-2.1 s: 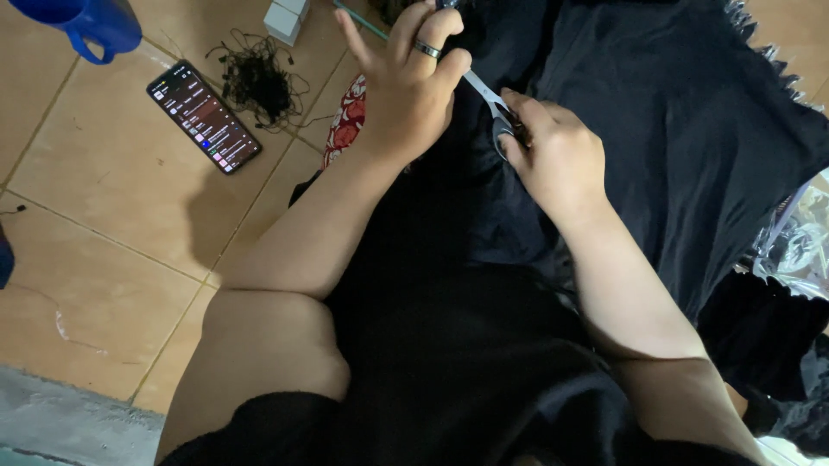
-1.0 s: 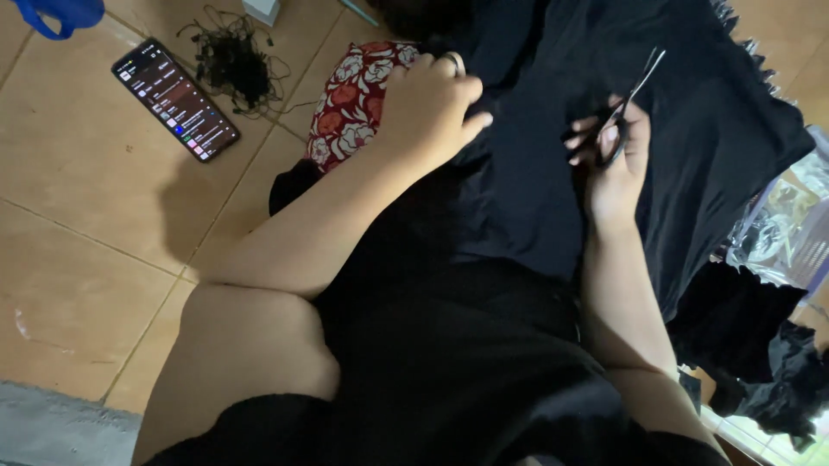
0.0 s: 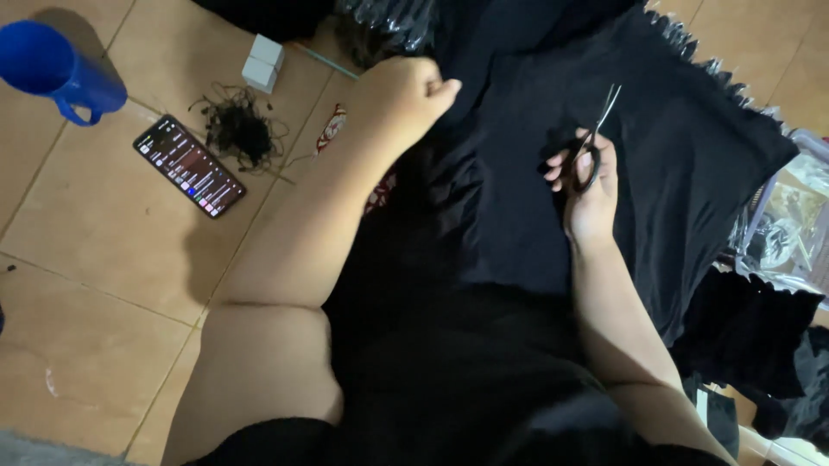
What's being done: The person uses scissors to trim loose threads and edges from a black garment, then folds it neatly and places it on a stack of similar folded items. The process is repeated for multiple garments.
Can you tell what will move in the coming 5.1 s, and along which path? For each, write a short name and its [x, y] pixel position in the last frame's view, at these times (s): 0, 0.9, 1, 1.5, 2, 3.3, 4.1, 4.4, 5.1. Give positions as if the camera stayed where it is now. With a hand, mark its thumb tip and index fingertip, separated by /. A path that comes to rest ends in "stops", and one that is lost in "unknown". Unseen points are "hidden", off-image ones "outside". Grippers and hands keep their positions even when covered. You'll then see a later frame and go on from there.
black-handled scissors: [591, 138] [598, 120] [600, 126] [600, 130] [612, 121] [571, 127] [568, 138] [559, 135] [558, 134]
black long-sleeved shirt: [563, 123] [562, 105] [561, 101] [565, 106] [589, 104] [597, 158] [596, 168] stops
left hand: [453, 82]/[423, 109] [456, 9]/[424, 38] [470, 26]/[415, 80] [492, 64]/[505, 46] [527, 59]/[524, 76] [483, 169]/[498, 81] [497, 173]/[497, 112] [497, 167]/[506, 120] [487, 168]/[484, 83]
right hand: [585, 155]/[580, 136] [592, 156]/[584, 139] [597, 157]/[587, 138] [592, 163]/[586, 142] [596, 163]/[587, 140] [532, 149]/[553, 124] [528, 160]/[552, 131] [520, 155]/[544, 130] [517, 157]/[543, 133]

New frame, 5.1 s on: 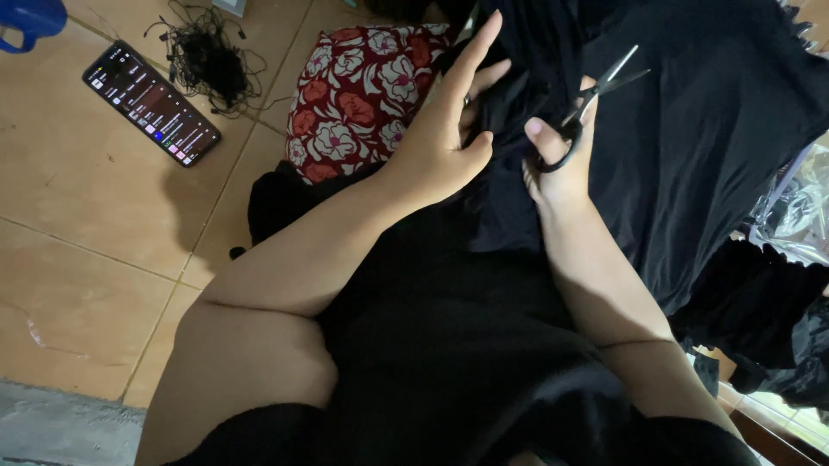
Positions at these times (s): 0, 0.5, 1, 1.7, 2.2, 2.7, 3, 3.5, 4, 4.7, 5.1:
black-handled scissors: [586, 102] [572, 115] [595, 103] [591, 95] [569, 123] [731, 326] [582, 332] [580, 339] stops
black long-sleeved shirt: [615, 129] [614, 129] [616, 125] [615, 116] [615, 111] [623, 133] [623, 133] [623, 133] [602, 102] [583, 92] [571, 75]
left hand: [493, 133]/[496, 26] [503, 141]/[510, 30] [482, 131]/[423, 12] [495, 201]/[509, 180] [449, 138]/[476, 71] [578, 143]/[647, 87] [580, 143]/[609, 83] outside outside outside outside
right hand: [529, 121]/[563, 92] [516, 153]/[558, 82] [544, 120]/[583, 79] [539, 111]/[574, 65] [511, 157]/[553, 106] [714, 331]/[743, 321] [586, 337]/[590, 342] [711, 286]/[709, 287] outside [817, 45]/[818, 64] outside/[824, 24]

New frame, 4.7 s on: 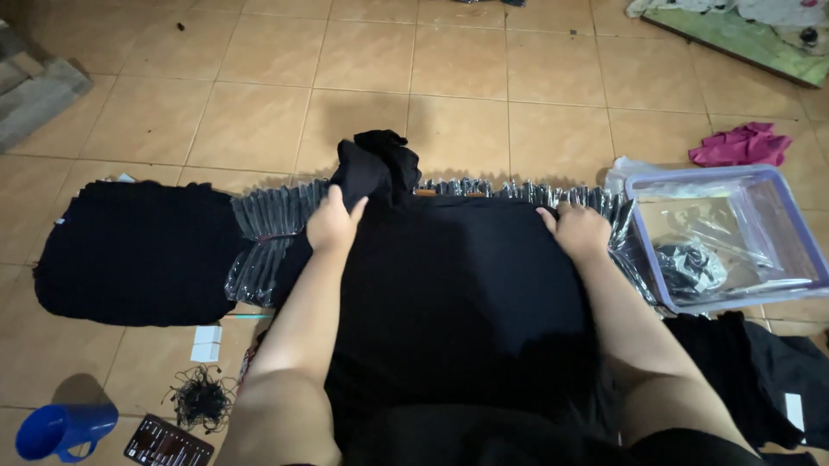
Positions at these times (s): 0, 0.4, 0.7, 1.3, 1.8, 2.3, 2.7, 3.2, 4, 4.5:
black long-sleeved shirt: [453, 291] [449, 279] [446, 281] [446, 281] [446, 281] [451, 290] [445, 290] [445, 290] [445, 290] [439, 281]
left hand: [368, 201]/[338, 195] [346, 172]/[326, 168] [431, 243]/[432, 204] [410, 293]/[407, 252] [287, 374]/[256, 343] [293, 386]/[271, 377] [372, 335]/[359, 296] [418, 256]/[417, 224] [312, 341]/[272, 310] [322, 426]/[309, 409]
right hand: [543, 211]/[562, 213] [543, 179]/[558, 186] [457, 228]/[458, 197] [481, 301]/[490, 269] [647, 379]/[665, 361] [587, 356]/[603, 331] [467, 306]/[462, 280] [455, 247]/[445, 227] [555, 317]/[564, 287] [414, 440]/[400, 410]

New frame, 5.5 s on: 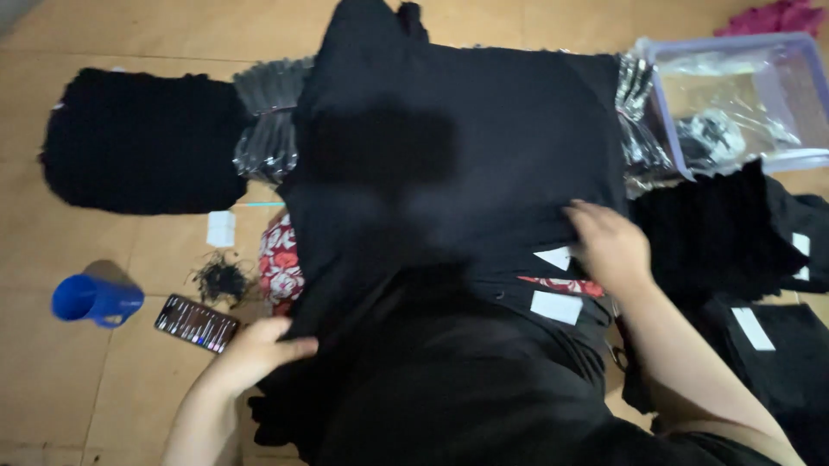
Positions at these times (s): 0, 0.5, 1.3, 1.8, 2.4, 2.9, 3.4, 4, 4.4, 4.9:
left hand: [320, 344]/[315, 346] [288, 367]/[293, 365] [286, 72]/[301, 63] [322, 172]/[306, 195] [313, 171]/[312, 179] [319, 182]/[318, 185] [321, 198]/[311, 205] [315, 212]/[307, 215] [315, 198]/[304, 199] [356, 184]/[339, 144]
right hand: [577, 248]/[568, 210] [656, 259]/[643, 247] [653, 131]/[642, 132] [603, 180]/[614, 141] [659, 87]/[645, 93] [633, 135]/[621, 147] [638, 192]/[631, 199] [636, 213]/[632, 227] [651, 205]/[647, 216] [515, 202]/[526, 163]

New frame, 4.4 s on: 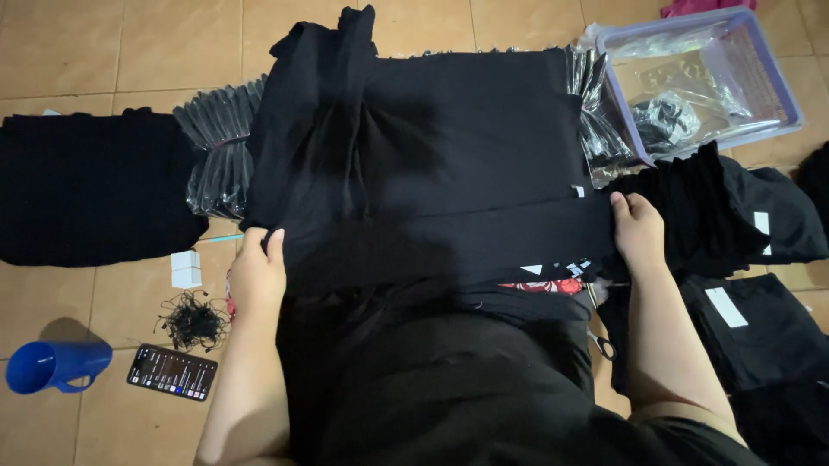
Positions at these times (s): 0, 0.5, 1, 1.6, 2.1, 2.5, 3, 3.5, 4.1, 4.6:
black long-sleeved shirt: [427, 181] [416, 178] [394, 179] [397, 186] [407, 174] [421, 177] [432, 171] stops
left hand: [276, 233]/[266, 235] [317, 214]/[292, 178] [311, 214]/[269, 189] [307, 217]/[289, 210] [305, 219]/[292, 216] [294, 245]/[304, 245] [354, 206]/[361, 199] [423, 226]/[424, 180] [423, 238]/[423, 183] [423, 236]/[424, 182]
right hand: [620, 196]/[617, 207] [483, 215]/[489, 173] [341, 164]/[346, 172] outside outside [594, 151]/[582, 151] [583, 180]/[581, 184] [601, 161]/[598, 164] [519, 171]/[522, 168] [534, 192]/[548, 157]

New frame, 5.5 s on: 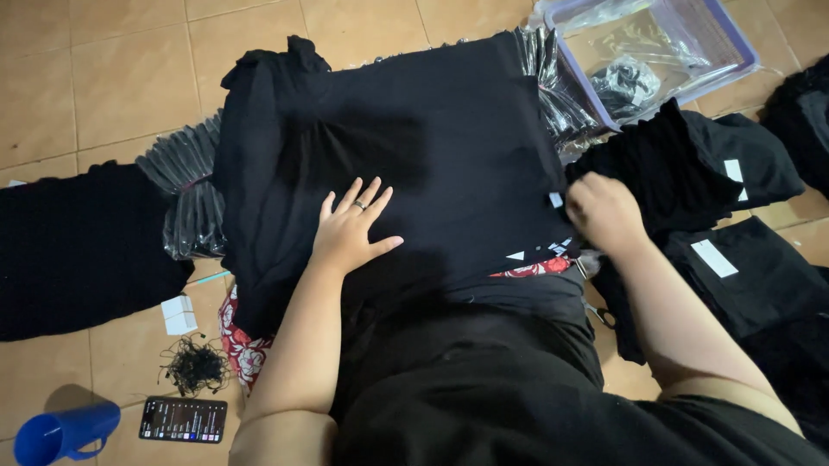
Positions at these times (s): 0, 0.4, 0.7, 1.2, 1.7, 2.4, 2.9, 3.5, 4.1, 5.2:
black long-sleeved shirt: [408, 168] [400, 168] [393, 177] [393, 177] [393, 177] [397, 183] [392, 181] [396, 188] [405, 203] [357, 201]
left hand: [400, 238]/[390, 191] [399, 237]/[391, 189] [398, 237]/[390, 189] [398, 240]/[390, 190] [333, 256]/[313, 216] [252, 137]/[231, 137] [239, 128]/[225, 134] [230, 182]/[226, 200] [274, 265]/[266, 268] [268, 254]/[260, 266]
right hand: [567, 207]/[576, 204] [557, 247]/[559, 228] [578, 207]/[587, 169] [506, 175]/[518, 132] [515, 178]/[536, 145] [427, 130]/[417, 108] [497, 102]/[484, 74] [570, 120]/[578, 117] [567, 177]/[565, 173] [257, 35]/[257, 37]

